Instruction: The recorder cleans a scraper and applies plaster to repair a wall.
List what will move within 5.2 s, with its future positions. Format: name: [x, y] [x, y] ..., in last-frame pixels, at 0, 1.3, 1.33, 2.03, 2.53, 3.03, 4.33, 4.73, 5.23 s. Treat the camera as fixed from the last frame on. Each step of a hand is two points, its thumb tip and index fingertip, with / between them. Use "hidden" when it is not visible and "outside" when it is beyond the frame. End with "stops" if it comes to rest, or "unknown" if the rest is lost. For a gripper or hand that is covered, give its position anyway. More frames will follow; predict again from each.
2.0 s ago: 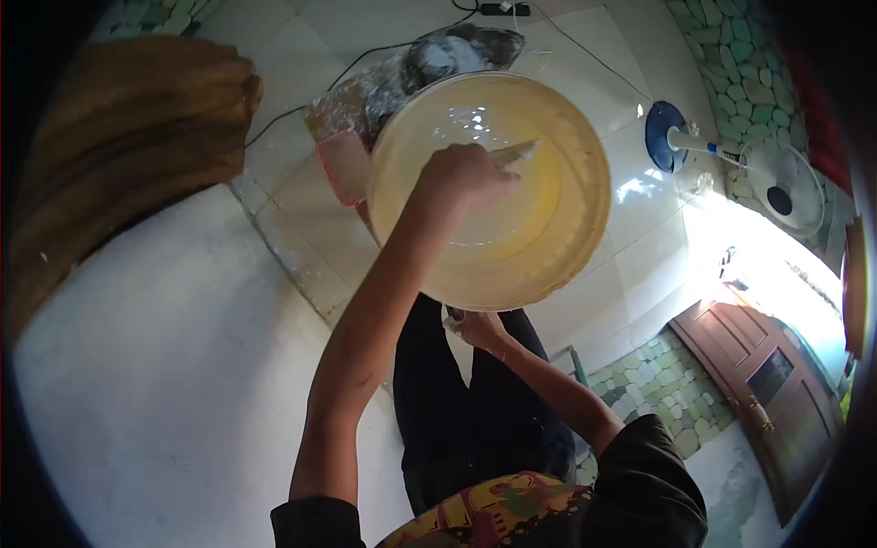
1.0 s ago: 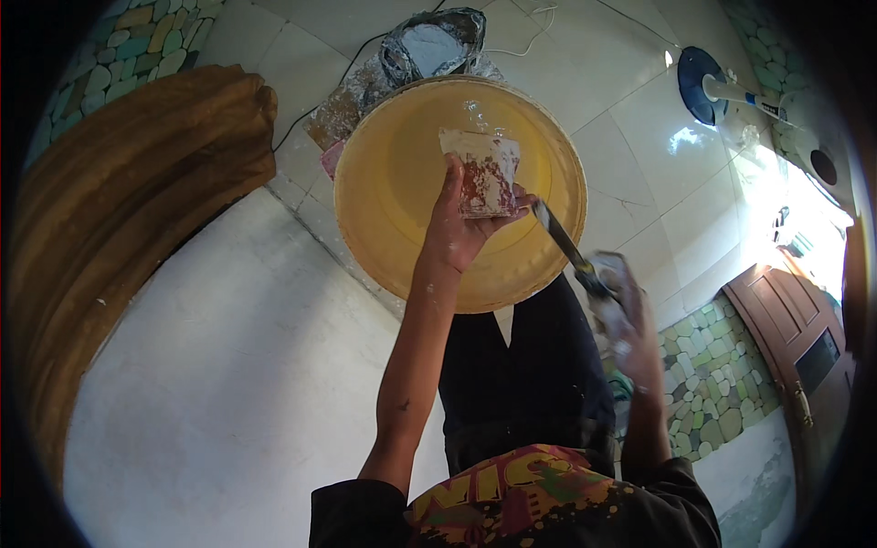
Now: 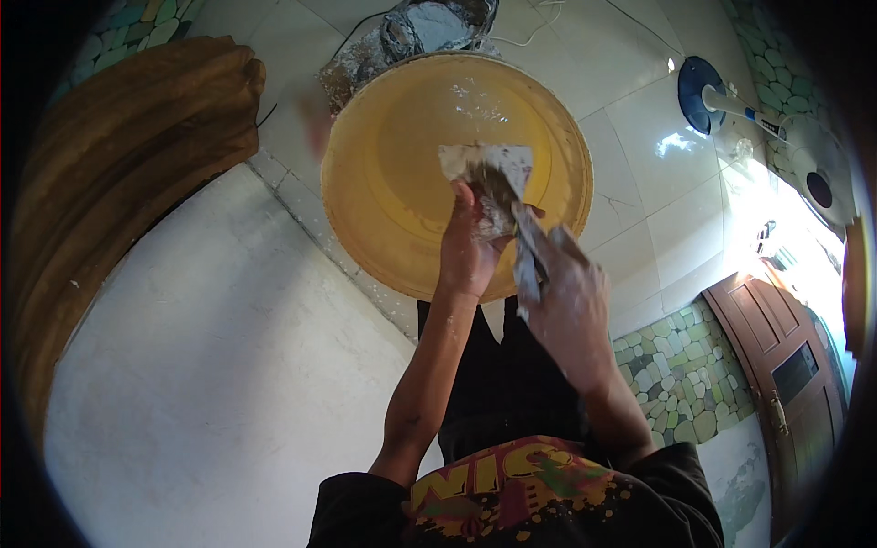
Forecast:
red plastic scraper: [488, 182] [511, 190] [510, 189] [505, 200] [477, 197] [459, 191] [464, 201] [478, 202] [475, 195]
dark-handled putty knife: [515, 214] [532, 223] [536, 230] [529, 228] [520, 209] [503, 220] [522, 213] [527, 197] [552, 198]
left hand: [445, 182]/[495, 167] [477, 182]/[515, 177] [477, 183]/[515, 178] [472, 197]/[503, 182] [479, 202]/[493, 178] [466, 201]/[469, 182] [473, 213]/[476, 202] [482, 213]/[487, 201] [491, 215]/[486, 195]
right hand: [526, 275]/[523, 218] [564, 280]/[550, 220] [565, 286]/[552, 226] [558, 289]/[545, 224] [541, 275]/[530, 214] [515, 284]/[513, 217] [546, 267]/[535, 209] [555, 261]/[543, 209] [576, 252]/[563, 203]

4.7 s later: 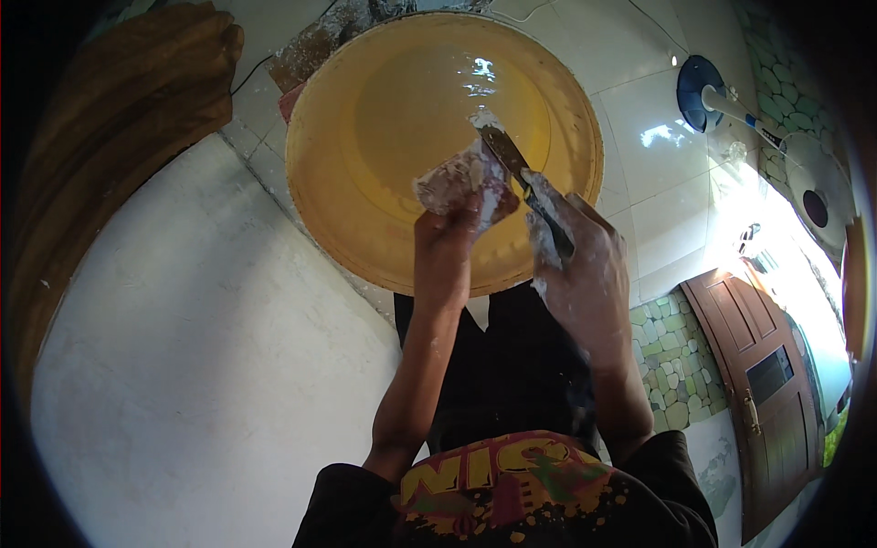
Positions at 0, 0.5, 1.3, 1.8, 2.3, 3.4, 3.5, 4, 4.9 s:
red plastic scraper: [466, 184] [463, 176] [451, 172] [424, 155] [443, 172] [477, 178] [480, 180] [501, 187] [478, 185]
dark-handled putty knife: [525, 184] [554, 187] [542, 189] [482, 227] [496, 208] [507, 211] [501, 198] [506, 185] [510, 193]
left hand: [470, 197]/[476, 183] [480, 199]/[476, 176] [468, 220]/[419, 146] [428, 176]/[449, 142] [410, 182]/[466, 136] [426, 169]/[481, 141] [429, 172]/[489, 144] [454, 174]/[494, 153] [463, 189]/[482, 137]
right hand: [551, 258]/[543, 199] [575, 251]/[566, 195] [556, 250]/[551, 194] [516, 281]/[500, 226] [534, 279]/[516, 213] [526, 283]/[515, 212] [526, 273]/[515, 204] [536, 248]/[524, 189] [547, 266]/[531, 195]

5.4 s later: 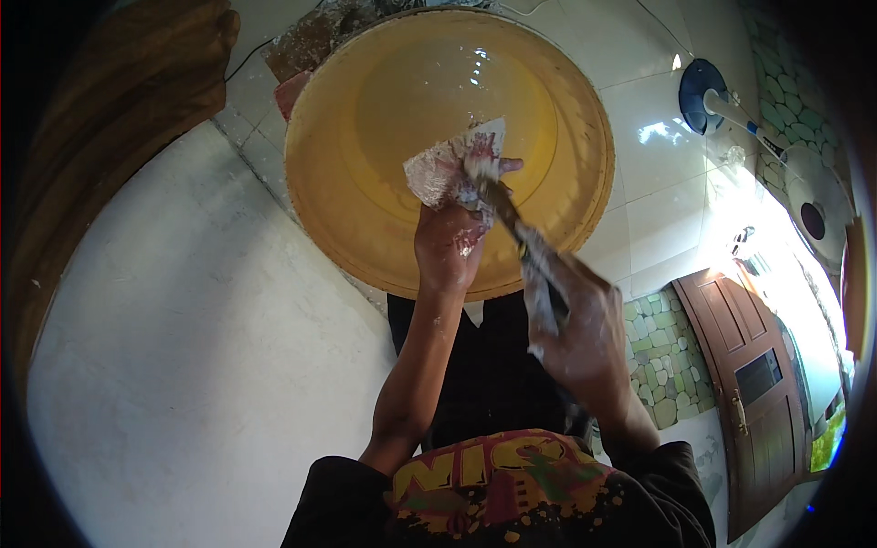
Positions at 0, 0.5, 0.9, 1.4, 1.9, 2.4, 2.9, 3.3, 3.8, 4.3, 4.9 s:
red plastic scraper: [459, 173] [456, 182] [448, 184] [451, 189] [451, 186] [455, 183] [488, 196] [442, 112] [458, 111] [491, 136] [462, 134]
dark-handled putty knife: [514, 225] [513, 188] [513, 220] [518, 194] [511, 186] [511, 239] [525, 201] [475, 96] [471, 112] [501, 130] [456, 110]
left hand: [476, 219]/[482, 150] [473, 218]/[473, 148] [472, 217]/[462, 144] [458, 234]/[451, 205] [461, 220]/[449, 170] [468, 222]/[469, 148] [489, 232]/[494, 157] [451, 83]/[453, 89] [438, 85]/[450, 81] [486, 108]/[492, 116] [446, 79]/[459, 80]
right hand: [539, 292]/[533, 214] [532, 265]/[526, 184] [539, 273]/[530, 205] [537, 265]/[527, 195] [529, 263]/[524, 187] [536, 297]/[523, 222] [557, 270]/[545, 198] [489, 131]/[473, 115] [455, 123]/[464, 116] [489, 158]/[502, 145] [472, 147]/[469, 112]

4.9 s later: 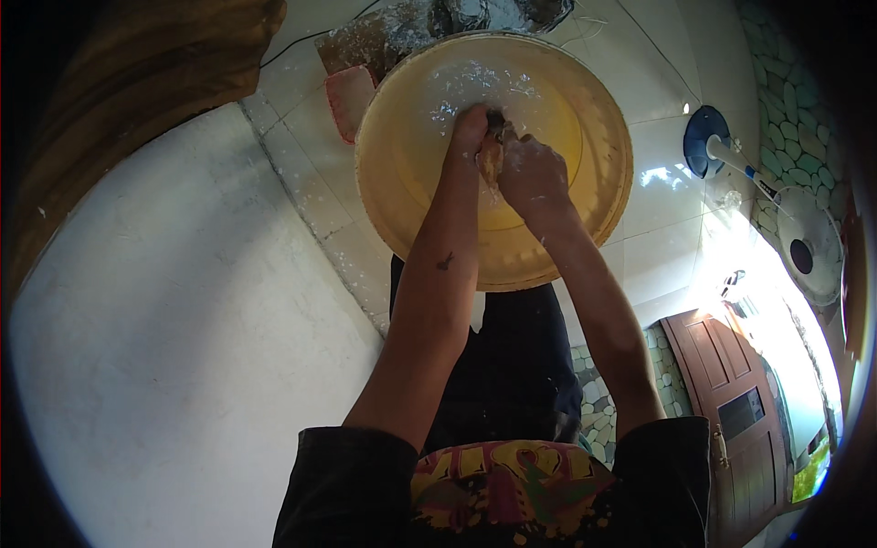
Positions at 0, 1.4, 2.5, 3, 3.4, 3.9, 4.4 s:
red plastic scraper: [492, 153] [521, 163] [500, 133] [447, 140] [520, 132] [482, 136] [480, 132]
dark-handled putty knife: [499, 127] [536, 111] [511, 110] [504, 164] [559, 164] [515, 173] [538, 173]
left hand: [486, 101]/[497, 104] [492, 121]/[506, 121] [482, 112]/[497, 119] [432, 128]/[448, 121] [503, 108]/[518, 102] [461, 110]/[477, 106] [452, 112]/[470, 104]
right hand: [508, 161]/[509, 131] [526, 137]/[546, 143] [503, 139]/[513, 142] [490, 155]/[494, 157] [531, 134]/[532, 141] [500, 131]/[500, 131] [505, 131]/[509, 131]

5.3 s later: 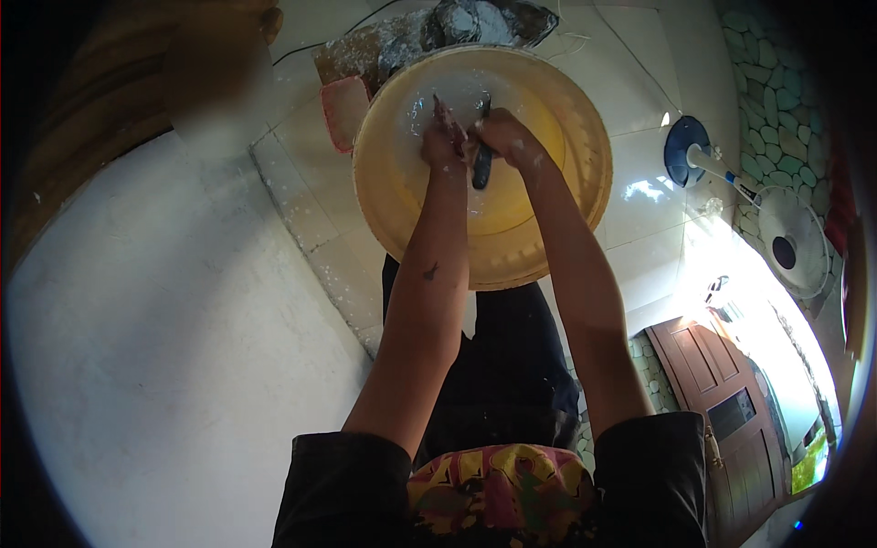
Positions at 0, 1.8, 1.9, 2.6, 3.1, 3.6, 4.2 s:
red plastic scraper: [449, 127] [431, 171] [432, 175] [292, 213] [335, 210] [342, 197] [303, 148]
pink rectangular plaster tray: [344, 112] [344, 112] [344, 112] [344, 112] [344, 112] [339, 108] [319, 36]
black plastic bag of plaster: [488, 23] [488, 23] [488, 23] [463, 29] [498, 20] [480, 19] [475, 22]
left hand: [420, 105]/[434, 98] [383, 197]/[389, 186] [396, 200]/[403, 189] [253, 206]/[258, 200] [328, 143]/[332, 140] [330, 133]/[332, 122] [298, 72]/[288, 54]
right hand: [460, 127]/[457, 133] [533, 89]/[524, 73] [549, 64]/[540, 47] [499, 26]/[497, 23] [499, 32]/[502, 29] [502, 10]/[501, 21] [513, 11]/[506, 3]

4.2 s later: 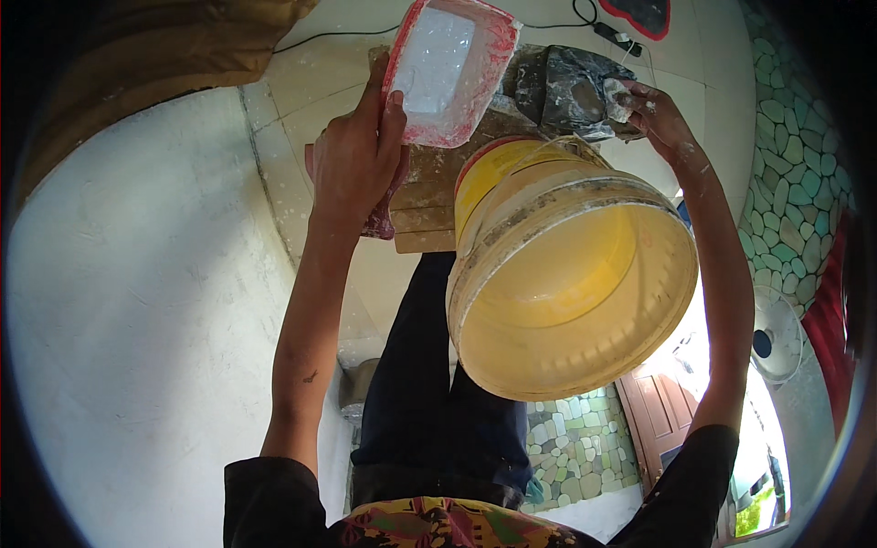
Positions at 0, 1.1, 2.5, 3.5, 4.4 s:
red plastic scraper: [380, 205] [406, 198] [423, 216] [354, 427] [463, 528]
pink rectangular plaster tray: [448, 68] [490, 70] [496, 82] [334, 313] [396, 538]
black plastic bag of plaster: [575, 92] [586, 93] [567, 130] hidden hidden
left hand: [398, 101]/[384, 66] [435, 93]/[428, 86] [454, 97]/[442, 101] [303, 301]/[291, 202] [402, 519]/[404, 500]
right hand: [621, 99]/[613, 83] [627, 98]/[628, 83] [529, 70]/[502, 44] [559, 460]/[513, 481] outside

